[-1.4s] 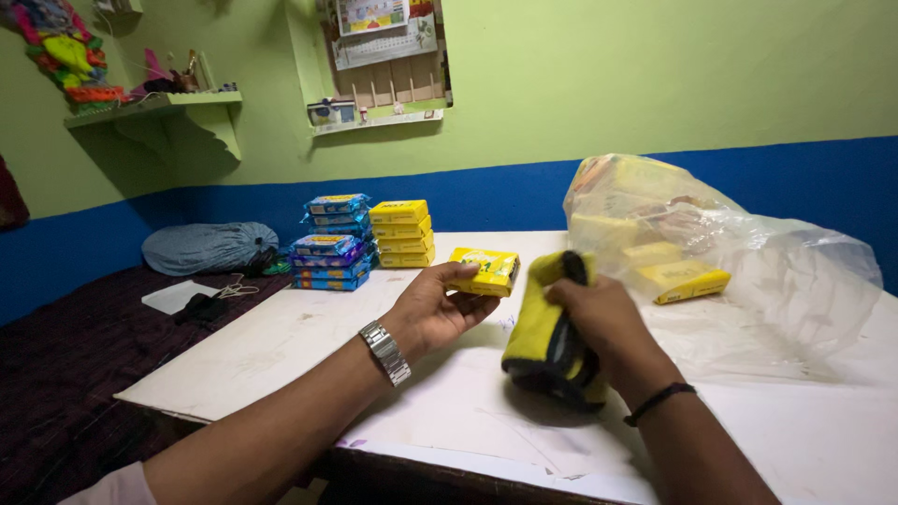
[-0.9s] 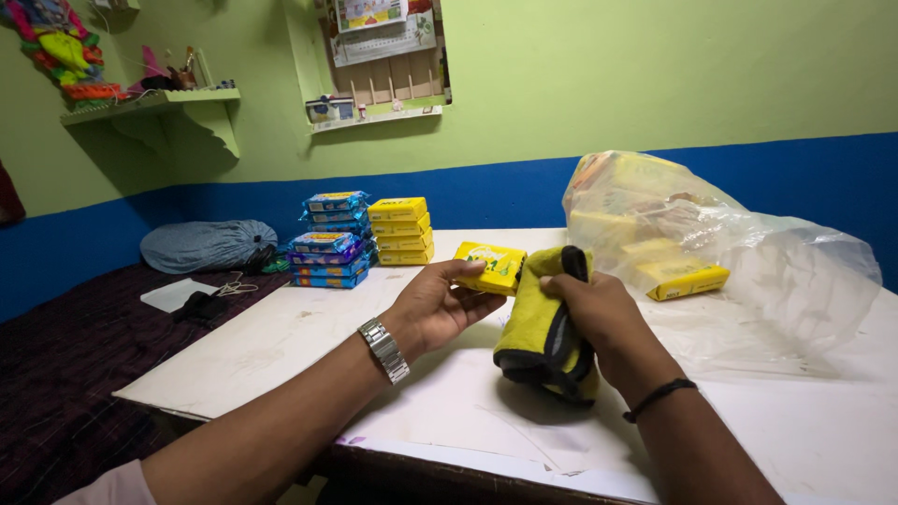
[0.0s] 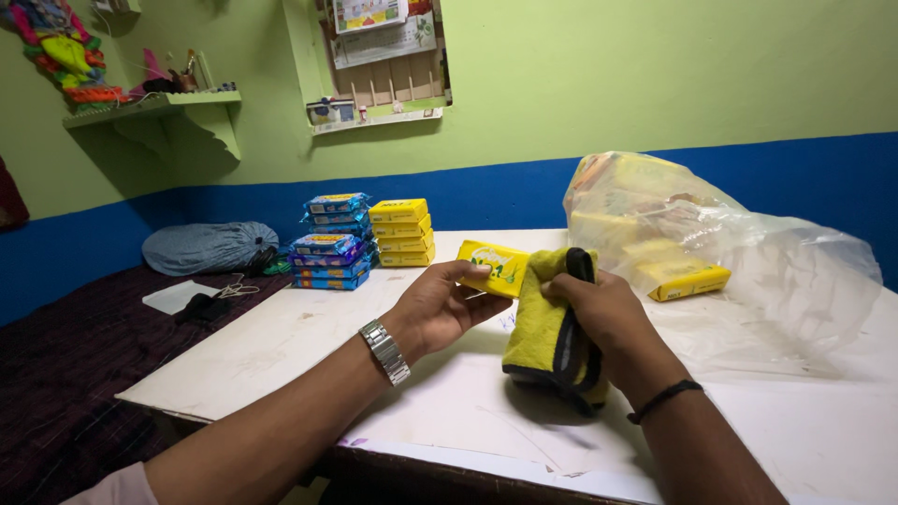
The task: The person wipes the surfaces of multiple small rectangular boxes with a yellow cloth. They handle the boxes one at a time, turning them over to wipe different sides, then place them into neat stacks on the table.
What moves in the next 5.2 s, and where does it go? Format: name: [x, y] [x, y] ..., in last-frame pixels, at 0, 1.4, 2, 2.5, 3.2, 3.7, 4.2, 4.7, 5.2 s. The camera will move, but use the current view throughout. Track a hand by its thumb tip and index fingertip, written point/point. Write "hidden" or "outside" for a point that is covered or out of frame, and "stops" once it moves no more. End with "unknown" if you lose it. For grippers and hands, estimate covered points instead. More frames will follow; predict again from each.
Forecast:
small yellow soap box: [492, 268] [496, 265] [494, 278] [490, 277] [472, 271] [424, 287] [418, 299] [424, 292] [401, 277]
left hand: [485, 269]/[491, 267] [510, 286]/[502, 259] [494, 299]/[505, 263] [493, 297]/[503, 261] [472, 274]/[464, 265] [422, 270]/[414, 278] [409, 276]/[395, 271] [456, 317]/[428, 301] [462, 303]/[426, 283]
right hand: [549, 285]/[547, 288] [546, 281]/[546, 279] [558, 289]/[549, 268] [554, 294]/[543, 275] stops

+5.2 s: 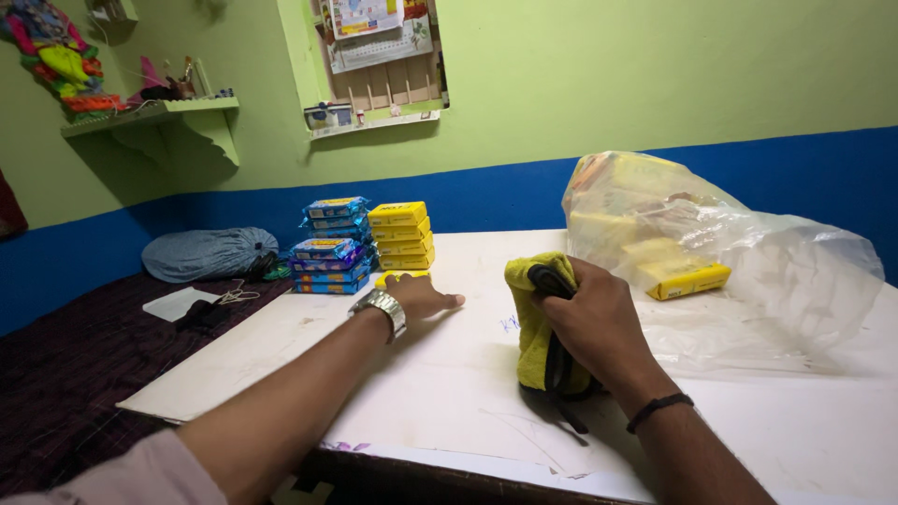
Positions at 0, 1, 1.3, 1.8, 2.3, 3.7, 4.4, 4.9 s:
yellow cloth with black trim: [543, 328] [543, 329] [544, 330] [545, 331] [544, 331] [657, 399] stops
small yellow soap box: [401, 279] [394, 272] [395, 273] [396, 274] [396, 274] [403, 270] [372, 296] [345, 297]
left hand: [463, 304]/[427, 285] [441, 297]/[414, 272] [440, 296]/[414, 271] [444, 261]/[407, 222] [501, 280]/[481, 217] [427, 287]/[405, 258] [384, 298]/[366, 290] [362, 305]/[326, 280]
right hand: [541, 296]/[542, 280] [543, 298]/[540, 278] [544, 298]/[541, 280] [544, 297]/[542, 280] [548, 301]/[542, 281] [630, 363]/[641, 376] stops

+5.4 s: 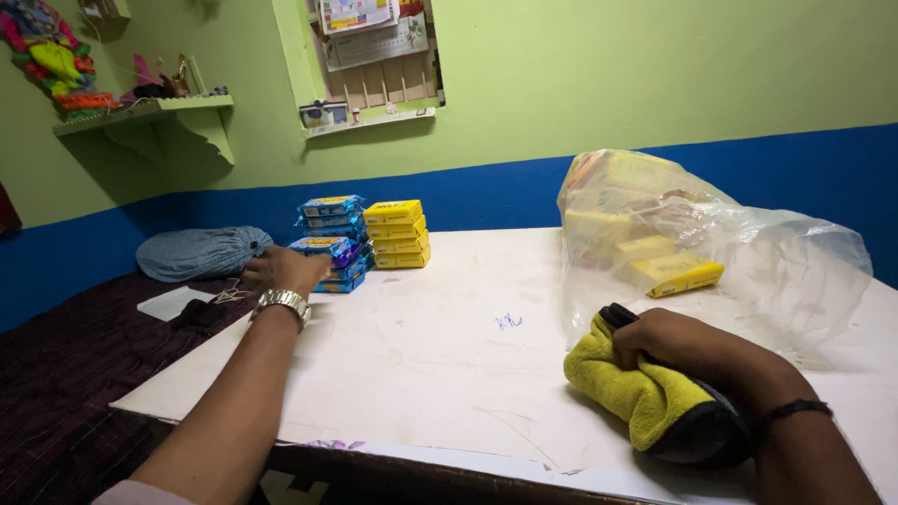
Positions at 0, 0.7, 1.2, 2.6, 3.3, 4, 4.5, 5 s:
yellow cloth with black trim: [652, 396] [651, 395] [652, 397] [582, 351] [552, 345] [536, 358] [568, 326] [507, 293]
small yellow soap box: [332, 271] [319, 234] [319, 233] [302, 243] stops
small yellow soap box: [678, 274] [678, 274] [678, 274] [678, 274] [654, 278] [643, 302] [674, 314] [633, 363]
left hand: [325, 269]/[270, 256] [333, 242]/[296, 231] [335, 243]/[294, 234] [549, 320]/[566, 304] [535, 307]/[554, 271] [519, 302]/[529, 283] [550, 298]/[573, 274] [485, 274]/[500, 259]
right hand: [623, 360]/[631, 375] [623, 362]/[628, 374] [621, 361]/[631, 374] [584, 304]/[571, 299] [643, 289]/[650, 274] [616, 270]/[615, 222] [663, 327]/[697, 308] [589, 336]/[606, 349]

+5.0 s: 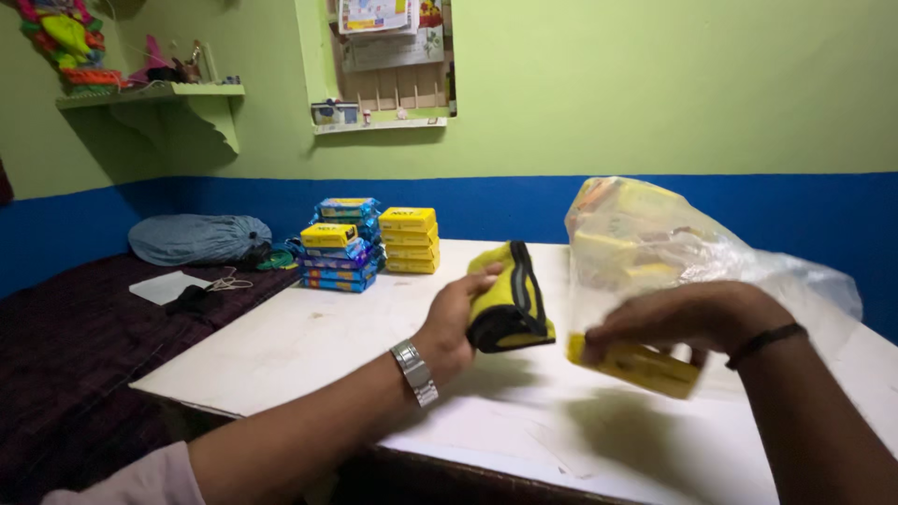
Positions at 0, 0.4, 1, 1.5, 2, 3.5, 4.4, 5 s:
yellow cloth with black trim: [508, 297] [474, 283] [491, 291] [522, 303] [562, 282] [587, 298] [553, 314] [545, 319]
small yellow soap box: [636, 363] [552, 296] [564, 352] [564, 352] [564, 352] [517, 317] [510, 309] [505, 307]
left hand: [489, 277]/[504, 265] [443, 265]/[460, 252] [465, 277]/[483, 263] [505, 280]/[489, 242] [511, 283]/[485, 241] [496, 316]/[493, 303] [491, 276]/[504, 277] [463, 248]/[505, 274]
right hand: [586, 342]/[597, 356] [535, 302]/[561, 277] [546, 253]/[558, 260] [524, 270]/[518, 279] [568, 244]/[567, 241] [596, 259]/[590, 267] [550, 285]/[561, 268] [542, 298]/[549, 277]

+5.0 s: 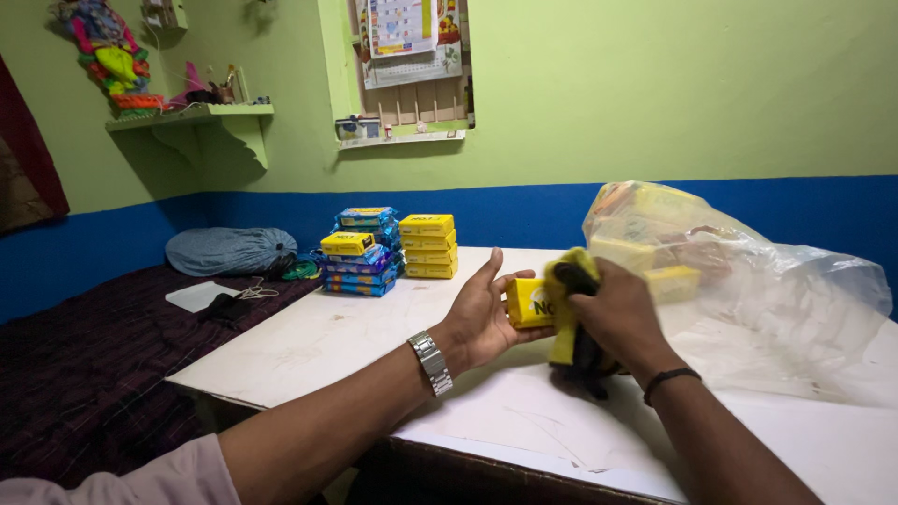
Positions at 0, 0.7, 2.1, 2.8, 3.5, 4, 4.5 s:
yellow cloth with black trim: [575, 320] [567, 311] [586, 311] [576, 313] [547, 321] [575, 304] [582, 297]
small yellow soap box: [536, 303] [526, 295] [537, 291] [530, 294] [497, 301] [525, 288] [530, 285]
left hand: [493, 252]/[534, 276] [533, 287]/[540, 265] [524, 314]/[526, 244] [515, 299]/[515, 267] [496, 281]/[515, 286] [501, 284]/[534, 291] [506, 282]/[532, 291]
right hand: [572, 299]/[578, 278] [572, 289]/[568, 263] [589, 287]/[591, 270] [575, 290]/[577, 265] [525, 312]/[531, 277] [571, 285]/[580, 253] [581, 274]/[590, 244]

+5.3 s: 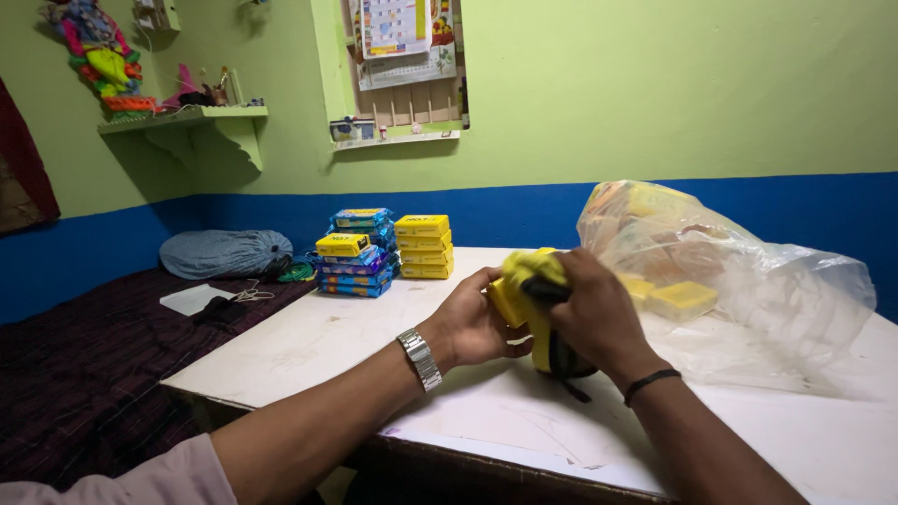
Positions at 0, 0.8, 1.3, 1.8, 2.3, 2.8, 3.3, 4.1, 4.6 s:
yellow cloth with black trim: [547, 309] [571, 303] [549, 307] [586, 293] [571, 304] [576, 314] [578, 296] [565, 330] [587, 316]
small yellow soap box: [508, 299] [522, 284] [505, 299] [531, 285] [515, 277] [513, 275] [508, 277] [506, 282] [520, 276]
left hand: [502, 273]/[533, 283] [495, 258]/[538, 284] [500, 276]/[523, 286] [518, 286]/[523, 274] [515, 303]/[520, 269] [514, 297]/[517, 268] [497, 273]/[504, 288] [503, 275]/[505, 287] [523, 290]/[519, 274]
right hand: [552, 296]/[547, 263] [575, 282]/[578, 256] [540, 289]/[546, 262] [592, 277]/[596, 254] [560, 283]/[565, 259] [574, 292]/[575, 266] [592, 279]/[594, 251] [563, 308]/[553, 286] [582, 283]/[580, 273]

